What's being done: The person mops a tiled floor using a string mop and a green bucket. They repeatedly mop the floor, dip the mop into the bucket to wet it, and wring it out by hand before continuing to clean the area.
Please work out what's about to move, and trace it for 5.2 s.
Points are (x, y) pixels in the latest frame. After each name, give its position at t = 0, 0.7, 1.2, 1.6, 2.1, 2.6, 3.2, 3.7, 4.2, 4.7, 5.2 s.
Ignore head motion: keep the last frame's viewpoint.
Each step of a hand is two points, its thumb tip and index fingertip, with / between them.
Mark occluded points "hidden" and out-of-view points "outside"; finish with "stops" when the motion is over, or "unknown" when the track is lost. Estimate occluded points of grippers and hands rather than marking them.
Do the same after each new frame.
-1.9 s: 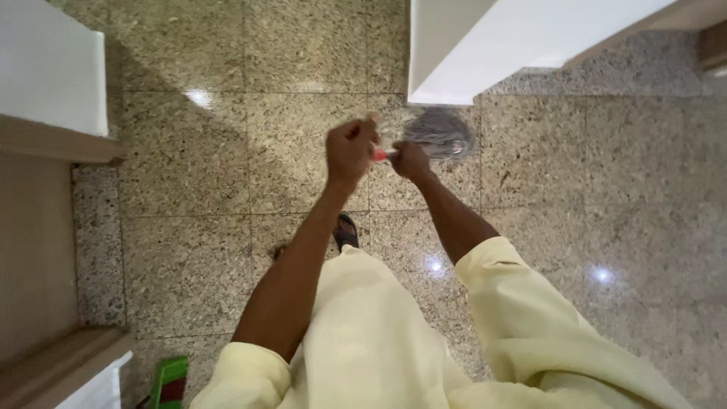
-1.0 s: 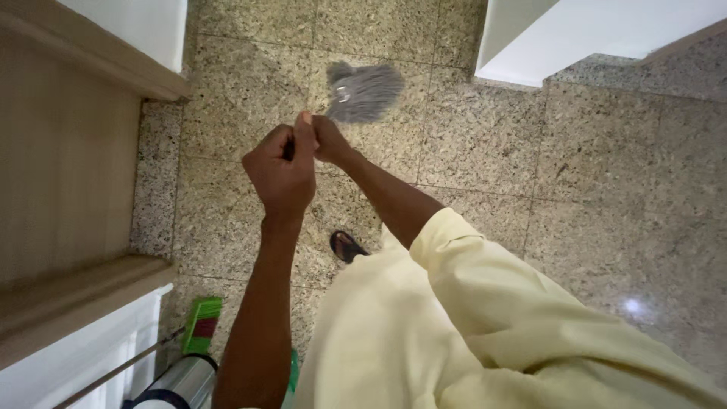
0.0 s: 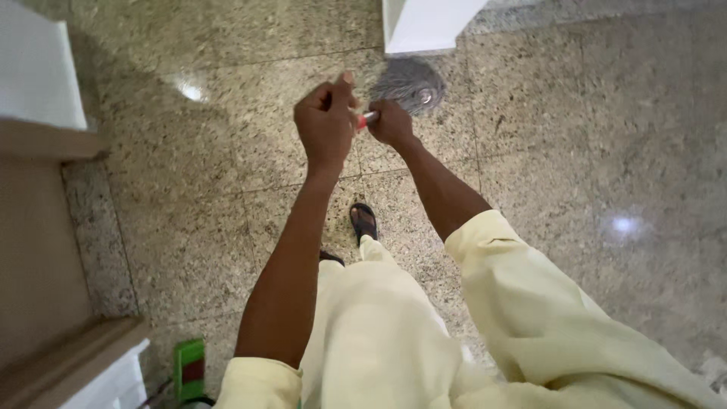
grey string mop with metal handle and red grip: (398, 97) (474, 215) (460, 130) (465, 99) (499, 205) (486, 182) (445, 94) (406, 242) (374, 236) (313, 105) (296, 242)
left hand: (347, 78)/(353, 108) (459, 123)/(451, 145) (423, 70)/(420, 94) (435, 71)/(432, 94) (475, 136)/(467, 153) (472, 85)/(462, 105) (446, 75)/(435, 94) (391, 165)/(387, 182) (324, 146)/(320, 178) (269, 124)/(276, 137) (221, 222)/(219, 249)
right hand: (367, 116)/(369, 119) (420, 190)/(425, 198) (392, 124)/(396, 125) (407, 107)/(411, 111) (449, 188)/(454, 190) (428, 158)/(429, 164) (391, 92)/(385, 101) (365, 210)/(379, 213) (340, 181)/(343, 175) (309, 100)/(297, 102) (287, 211)/(293, 207)

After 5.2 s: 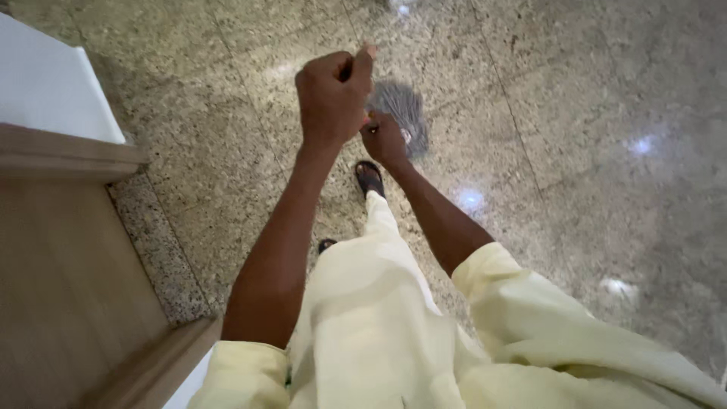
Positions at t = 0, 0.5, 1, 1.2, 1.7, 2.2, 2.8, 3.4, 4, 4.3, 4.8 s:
grey string mop with metal handle and red grip: (400, 123) (411, 212) (313, 64) (271, 25) (278, 123) (326, 242) (172, 125) (131, 150) (289, 275) (254, 261) (34, 238)
left hand: (368, 50)/(363, 92) (360, 89)/(358, 116) outside/(209, 13) (198, 6)/(213, 36) (194, 81)/(203, 116) (232, 167)/(241, 186) outside/(6, 102) (42, 175)/(64, 188) (119, 256)/(139, 258) (52, 232)/(77, 235) outside
right hand: (366, 125)/(369, 121) (363, 174)/(369, 180) (271, 72)/(280, 77) (247, 61)/(254, 70) (262, 138)/(270, 137) (296, 219)/(306, 219) (162, 135)/(167, 134) (155, 168)/(161, 179) (269, 259)/(282, 257) (221, 242)/(229, 239) (71, 263)/(78, 260)

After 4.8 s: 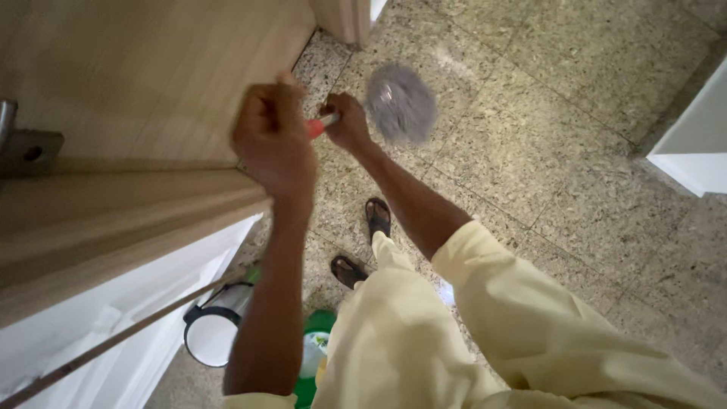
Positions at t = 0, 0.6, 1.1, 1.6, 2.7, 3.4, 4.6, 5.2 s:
grey string mop with metal handle and red grip: (381, 105) (386, 223) (422, 326) (318, 211) (201, 207) (351, 256) outside outside
left hand: (288, 78)/(299, 91) (340, 224)/(337, 233) (364, 276)/(367, 285) (174, 215)/(195, 223) (175, 271)/(200, 276) (259, 302)/(274, 313) outside outside
right hand: (324, 111)/(329, 114) (353, 205)/(356, 202) (381, 278)/(386, 276) (289, 193)/(289, 191) (236, 222)/(236, 216) (326, 231)/(328, 230) (412, 361)/(417, 351) (415, 361)/(417, 357)

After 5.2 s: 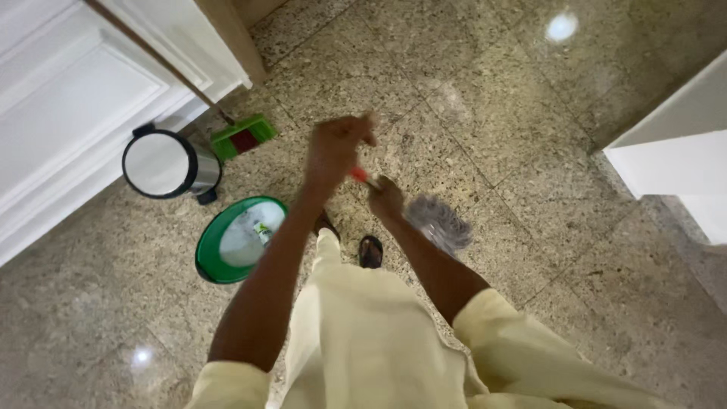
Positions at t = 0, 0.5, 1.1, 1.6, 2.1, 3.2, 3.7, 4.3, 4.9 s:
grey string mop with metal handle and red grip: (418, 218) (285, 70) (357, 188) (460, 332) (451, 364) outside outside outside outside
left hand: (372, 116)/(374, 143) (242, 42)/(244, 60) (289, 113)/(283, 114) (457, 285)/(456, 297) (431, 353)/(422, 367) outside outside outside outside
right hand: (373, 185)/(376, 185) (255, 92)/(254, 94) (312, 173)/(320, 176) (418, 282)/(424, 285) (408, 311)/(411, 315) (447, 384)/(452, 390) (478, 396)/(480, 392) (460, 377)/(465, 378) outside

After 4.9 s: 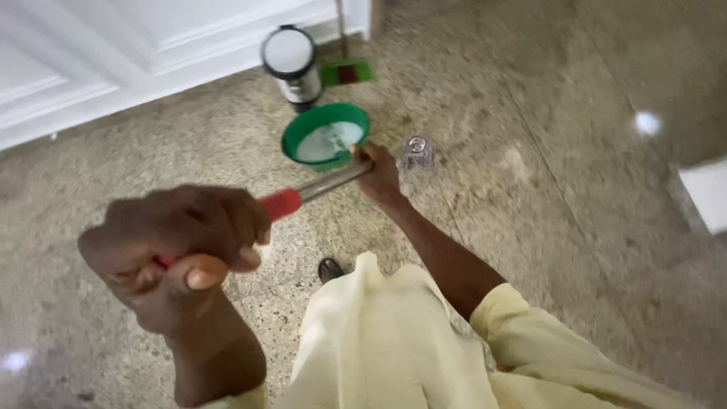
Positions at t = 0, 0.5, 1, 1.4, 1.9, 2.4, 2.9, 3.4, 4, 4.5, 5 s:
grey string mop with metal handle and red grip: (341, 177) (193, 135) (221, 116) (204, 37) outside outside outside outside outside outside outside
left hand: (189, 259)/(217, 255) outside (176, 75)/(181, 104) outside/(187, 13) outside outside outside outside outside outside outside
right hand: (353, 152)/(364, 162) (242, 123)/(242, 120) (249, 133)/(252, 125) (223, 75)/(231, 67) (221, 34)/(241, 13) (211, 3)/outside (208, 8)/(227, 3) (225, 0)/outside (230, 7)/(246, 5) (237, 4)/(254, 2) outside

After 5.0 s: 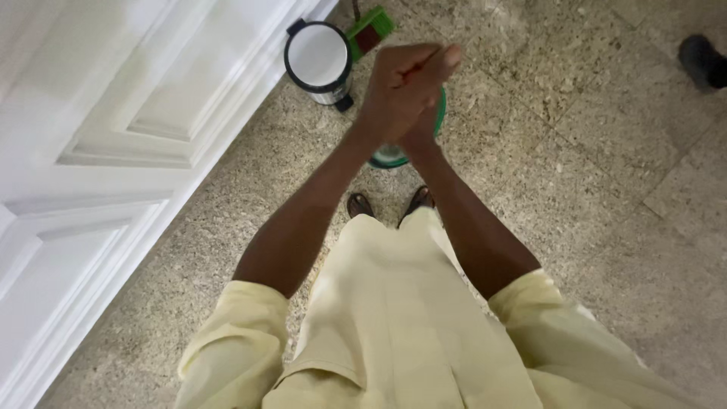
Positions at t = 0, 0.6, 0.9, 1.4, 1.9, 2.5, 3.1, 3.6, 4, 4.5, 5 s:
grey string mop with metal handle and red grip: (407, 77) (356, 196) (383, 207) (378, 195) (381, 168) (381, 172) (396, 170) (407, 173) (403, 185) (406, 169) (408, 159)
left hand: (449, 55)/(442, 79) (396, 156)/(380, 158) (399, 174)/(390, 190) (390, 157)/(387, 168) (386, 159)/(384, 170) (382, 137)/(395, 153) (392, 120)/(413, 128) (406, 132)/(423, 136) (405, 130)/(413, 143) (407, 110)/(416, 115) (418, 108)/(433, 117)
right hand: (386, 78)/(401, 61) (363, 193)/(358, 168) (392, 200)/(389, 192) (410, 167)/(412, 167) (393, 142)/(388, 150) (392, 136)/(387, 139) (419, 133)/(410, 143) (410, 99)/(398, 103) (410, 92)/(409, 102) (422, 76)/(416, 84) (425, 69)/(409, 74)

